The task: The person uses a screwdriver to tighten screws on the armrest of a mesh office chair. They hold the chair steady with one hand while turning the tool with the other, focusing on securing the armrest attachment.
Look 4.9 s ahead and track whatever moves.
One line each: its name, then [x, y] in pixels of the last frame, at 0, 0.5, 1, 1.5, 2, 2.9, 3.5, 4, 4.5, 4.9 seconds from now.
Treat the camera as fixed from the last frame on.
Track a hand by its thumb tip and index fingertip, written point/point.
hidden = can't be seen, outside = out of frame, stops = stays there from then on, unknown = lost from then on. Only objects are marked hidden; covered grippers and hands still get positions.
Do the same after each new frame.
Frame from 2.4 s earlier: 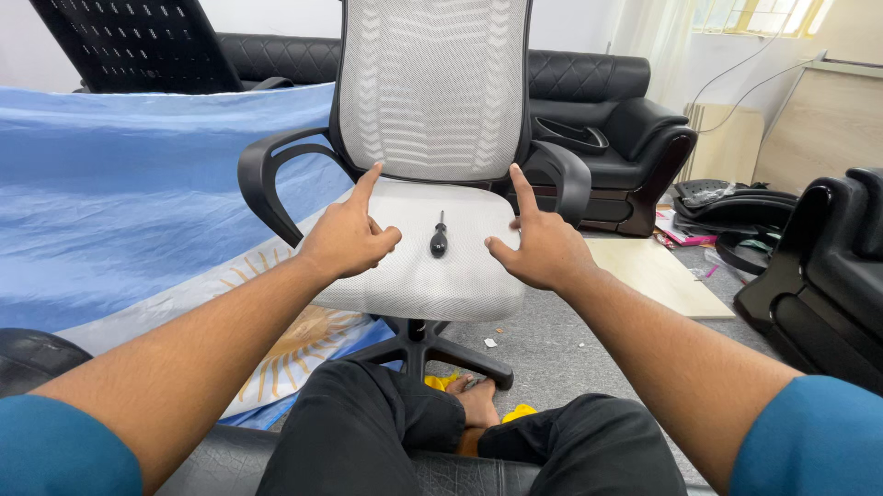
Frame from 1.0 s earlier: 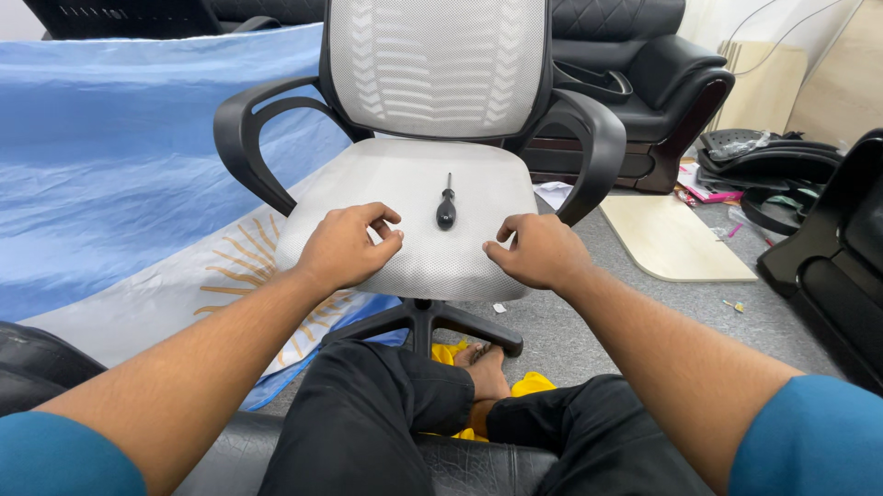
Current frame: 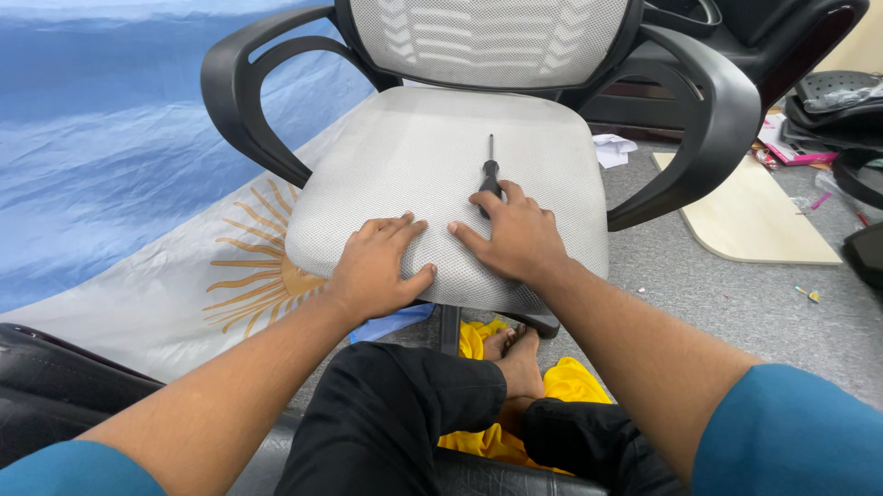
black-handled screwdriver: [490, 176] [490, 190] [518, 188] [513, 202] [508, 216] [538, 196] [520, 197] [498, 189] [472, 244] [479, 243]
grey mesh office chair: [462, 131] [462, 131] [462, 131] [462, 131] [443, 118] [422, 113] [398, 111] [371, 145] [368, 166] [382, 151]
left hand: [429, 272]/[421, 222] [427, 271]/[416, 222] [453, 292]/[429, 221] [406, 220]/[385, 162] [319, 176]/[241, 115] [316, 180]/[270, 169] [394, 182]/[386, 191] [465, 253]/[461, 230] [401, 231]/[397, 229] [377, 211]/[363, 133]
right hand: [452, 231]/[478, 199] [507, 181]/[498, 192] [519, 184]/[500, 203] [478, 215]/[492, 228] [495, 216]/[494, 227] [529, 201]/[521, 208] [496, 215]/[493, 223] [491, 221]/[491, 218] [496, 271]/[468, 201] [507, 268]/[474, 195]

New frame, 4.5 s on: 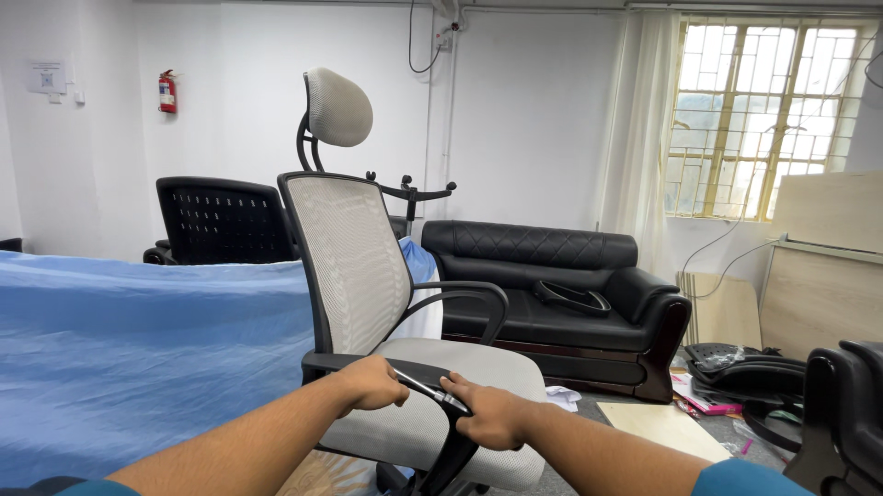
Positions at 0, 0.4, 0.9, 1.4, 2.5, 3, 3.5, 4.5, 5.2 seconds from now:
black-handled screwdriver: [448, 400] [452, 398] [469, 354] [495, 355] [489, 399] [502, 406] [478, 426] [503, 418] [473, 437]
grey mesh office chair: [390, 344] [396, 338] [388, 342] [401, 338] [416, 333] [418, 335] [411, 338] [428, 348] [445, 354]
left hand: [401, 400]/[397, 401] [384, 388]/[377, 335] [410, 412]/[406, 357] [432, 392]/[427, 348] [442, 410]/[439, 367] [424, 415]/[420, 385] [325, 411]/[290, 395] [355, 403]/[305, 404] [425, 417]/[395, 408]
right hand: [469, 427]/[448, 379] [476, 424]/[451, 373] [472, 374]/[477, 370] [495, 381]/[507, 347] [480, 418]/[468, 410] [495, 426]/[488, 393] [485, 444]/[470, 400] [495, 434]/[499, 446] [482, 430]/[470, 454]

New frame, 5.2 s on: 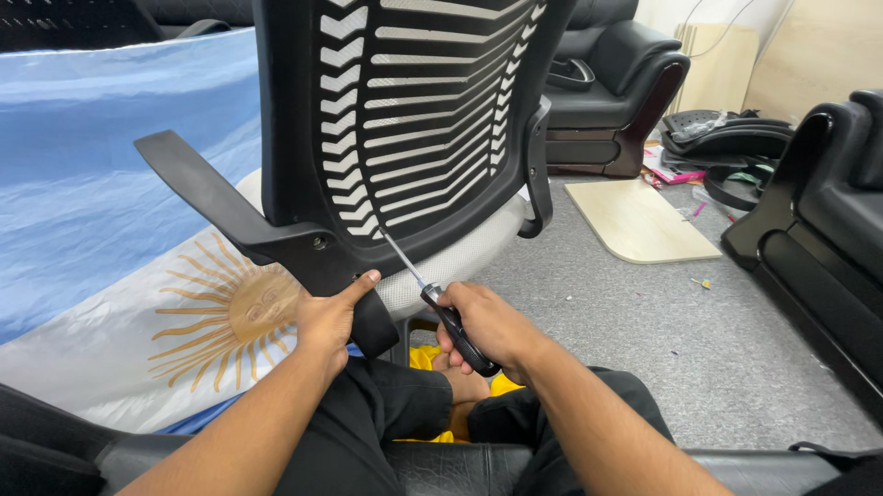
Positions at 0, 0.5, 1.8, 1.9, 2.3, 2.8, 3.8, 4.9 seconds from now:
black-handled screwdriver: [436, 299] [417, 286] [407, 306] [406, 305] [402, 299] [405, 299] [410, 284] [396, 296]
left hand: [377, 277]/[341, 265] [396, 281]/[372, 270] [304, 228]/[317, 230] [303, 230]/[316, 230] [300, 228]/[316, 229] [347, 250]/[303, 232] [303, 245]/[309, 233] [274, 225]/[313, 223]
right hand: [446, 293]/[433, 317] [454, 302]/[421, 294] [439, 323]/[420, 309] [441, 322]/[422, 310] [440, 322]/[422, 305] [445, 321]/[427, 299] [456, 301]/[442, 283] [409, 307]/[421, 299]

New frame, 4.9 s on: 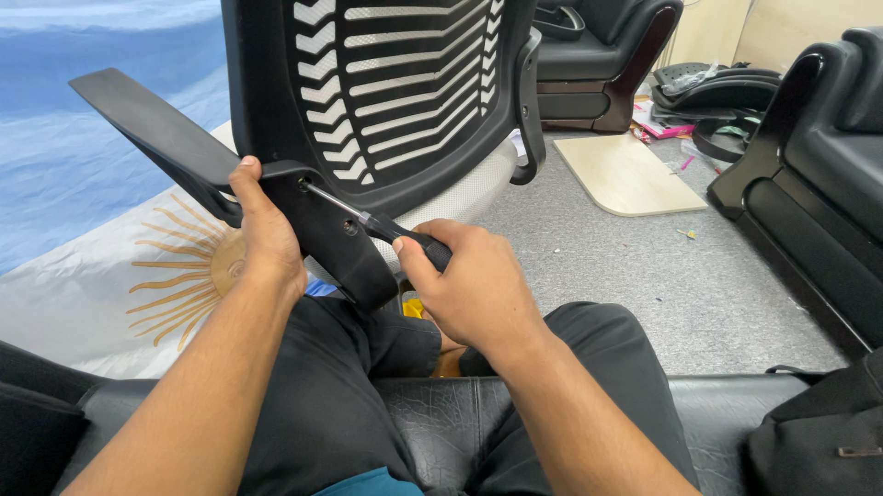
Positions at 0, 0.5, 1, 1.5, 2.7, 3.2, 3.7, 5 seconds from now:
black-handled screwdriver: [379, 226] [370, 224] [358, 229] [364, 231] [360, 231] [364, 229] [366, 233] [372, 230]
right hand: [394, 235]/[407, 232] [420, 236]/[395, 253] [393, 226]/[361, 252] [376, 248]/[370, 246] [392, 231]/[389, 267] [395, 237]/[399, 231] [388, 230]/[382, 255] [411, 228]/[385, 243]

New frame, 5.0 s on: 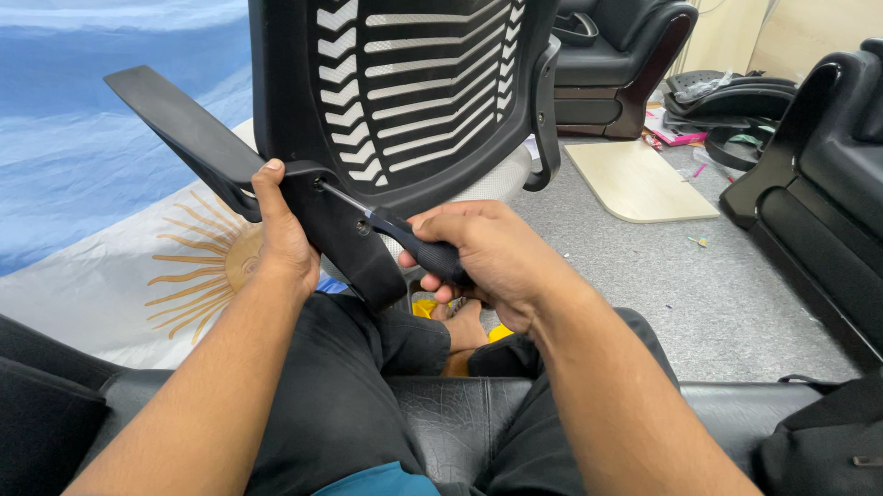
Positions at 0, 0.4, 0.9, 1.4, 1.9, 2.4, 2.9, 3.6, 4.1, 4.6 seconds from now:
left hand: [272, 163]/[317, 166] [275, 163]/[320, 165] [274, 164]/[318, 165] [276, 166]/[314, 168] [278, 165]/[320, 169] [274, 165]/[314, 167] [274, 164]/[313, 165] [277, 165]/[320, 170] [267, 158]/[149, 153] [307, 203]/[260, 151]
right hand: [425, 225]/[399, 239] [424, 224]/[405, 251] [407, 239]/[421, 230] [417, 241]/[406, 250] [419, 231]/[399, 260] [400, 250]/[407, 237] [435, 225]/[422, 249] [426, 265]/[418, 225] [428, 233]/[430, 216] [436, 224]/[421, 279]

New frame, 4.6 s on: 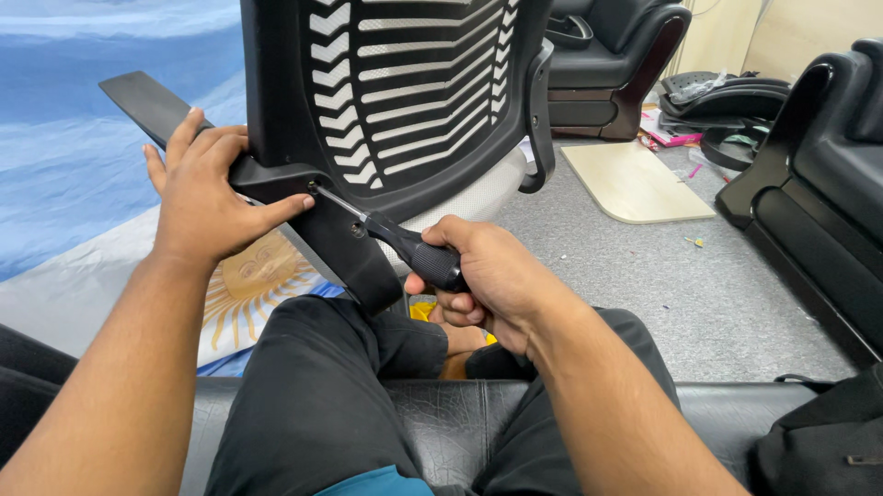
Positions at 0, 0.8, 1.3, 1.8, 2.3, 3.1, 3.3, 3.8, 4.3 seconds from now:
left hand: [304, 209]/[256, 158] [312, 205]/[267, 153] [291, 205]/[246, 190] [360, 198]/[346, 206] [351, 203]/[340, 202] [365, 203]/[360, 203] [363, 203]/[358, 200] [368, 208]/[368, 208] [363, 215]/[355, 199]
right hand: [432, 228]/[418, 283] [425, 253]/[433, 290] [409, 281]/[413, 239] [419, 279]/[419, 225] [462, 212]/[418, 254] [403, 282]/[419, 228] [455, 209]/[414, 250] [425, 276]/[416, 229] [466, 216]/[423, 255]

